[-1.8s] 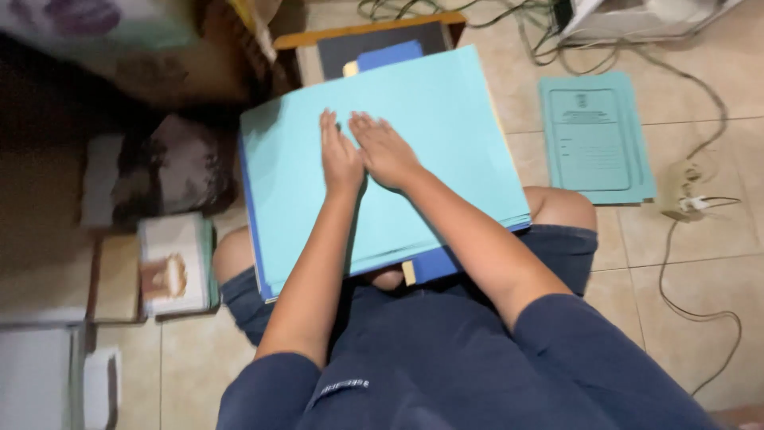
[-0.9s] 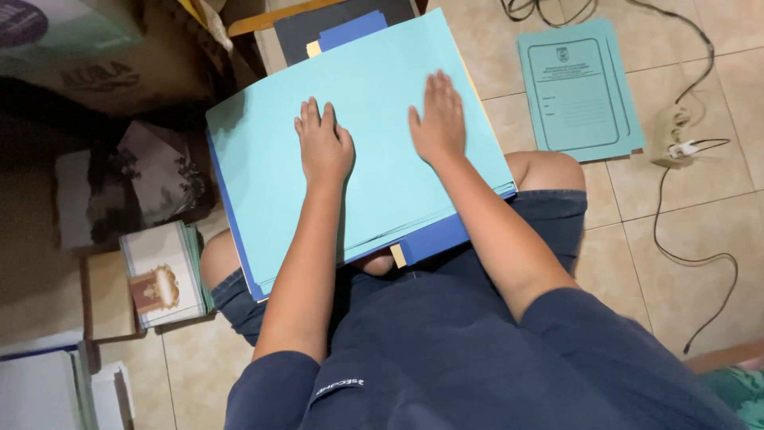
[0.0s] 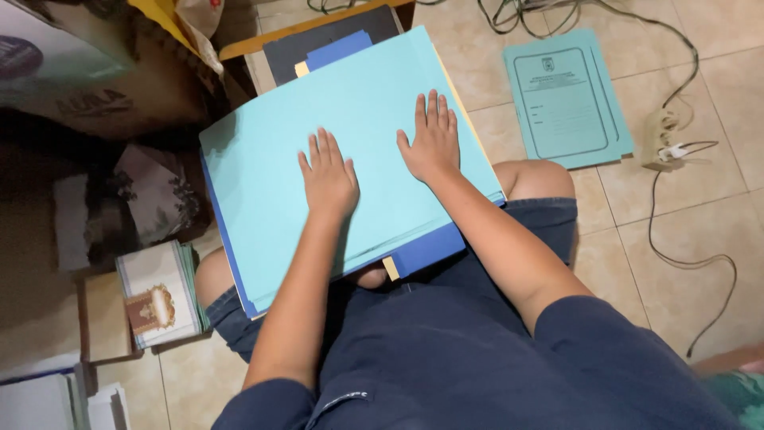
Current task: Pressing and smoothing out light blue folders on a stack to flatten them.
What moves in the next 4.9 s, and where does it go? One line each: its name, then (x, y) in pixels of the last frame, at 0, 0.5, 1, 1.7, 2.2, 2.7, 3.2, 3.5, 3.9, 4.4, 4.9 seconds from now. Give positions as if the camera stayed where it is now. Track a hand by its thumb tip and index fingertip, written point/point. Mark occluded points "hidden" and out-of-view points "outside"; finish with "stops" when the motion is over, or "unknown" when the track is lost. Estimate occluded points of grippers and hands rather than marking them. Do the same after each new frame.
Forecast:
left hand: (349, 162)/(329, 138) (330, 116)/(310, 93) (329, 149)/(319, 124) (305, 146)/(289, 123) (311, 143)/(295, 122) (310, 147)/(294, 123) (364, 165)/(348, 138) (343, 128)/(318, 104) (344, 131)/(322, 108) (348, 150)/(331, 124) (340, 139)/(323, 115)
right hand: (400, 131)/(421, 100) (402, 132)/(424, 100) (399, 129)/(421, 97) (308, 131)/(298, 102) (350, 200)/(338, 170) (325, 121)/(319, 86) (395, 118)/(420, 90) stops

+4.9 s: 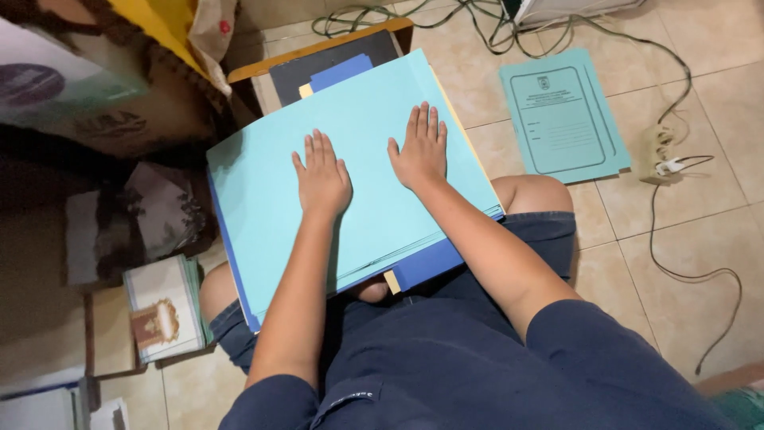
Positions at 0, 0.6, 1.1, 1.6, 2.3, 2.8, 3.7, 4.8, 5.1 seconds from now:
left hand: (340, 162)/(324, 139) (313, 167)/(297, 144) (323, 165)/(306, 145) (320, 120)/(304, 100) (344, 171)/(327, 148) (338, 166)/(323, 143) (315, 166)/(300, 140) (319, 127)/(300, 106) (321, 164)/(308, 142)
right hand: (392, 139)/(416, 112) (321, 181)/(306, 151) (385, 140)/(399, 109) (392, 149)/(406, 116) (391, 150)/(404, 117) (392, 151)/(405, 118) (322, 138)/(321, 102) (391, 131)/(414, 103) (384, 139)/(401, 107)

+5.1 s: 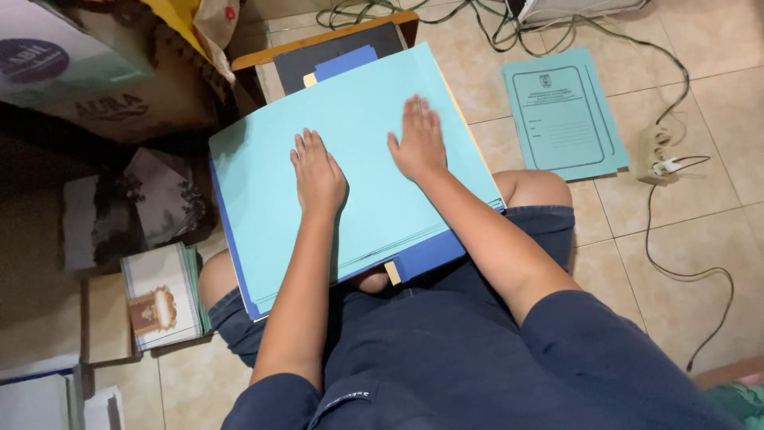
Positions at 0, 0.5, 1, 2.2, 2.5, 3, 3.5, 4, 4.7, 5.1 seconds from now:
left hand: (327, 156)/(314, 134) (318, 160)/(300, 135) (330, 157)/(308, 136) (352, 185)/(332, 159) (326, 108)/(301, 87) (325, 154)/(311, 131) (326, 156)/(309, 128) (317, 157)/(300, 128) (330, 142)/(312, 128) (323, 142)/(305, 127)
right hand: (390, 134)/(408, 103) (319, 151)/(313, 118) (395, 122)/(413, 91) (397, 130)/(417, 98) (398, 134)/(419, 100) (405, 142)/(425, 115) (351, 168)/(356, 132) (410, 143)/(410, 123) (610, 276)/(561, 248) (560, 248)/(513, 266)

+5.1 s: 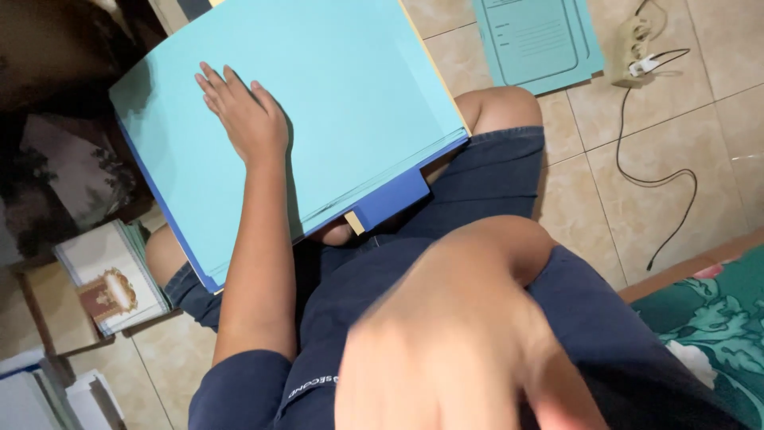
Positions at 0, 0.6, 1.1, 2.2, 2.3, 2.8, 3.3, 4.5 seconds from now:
light blue printed folder: (529, 24) (529, 24) (524, 21) (351, 72) (334, 82) (306, 98) (308, 98) (274, 117)
left hand: (254, 86)/(227, 69) (251, 90)/(223, 73) (254, 94)/(225, 78) (264, 105)/(249, 81) (262, 104)/(246, 80) (262, 107)/(240, 82) (268, 109)/(240, 82) (210, 101)/(210, 75)
right hand: (511, 248)/(458, 263) (505, 53)/(513, 52) (502, 62)/(510, 59) (433, 82)/(450, 52) (430, 92)/(434, 68) (406, 107)/(402, 75) (404, 112)/(402, 82) (303, 164)/(289, 145)

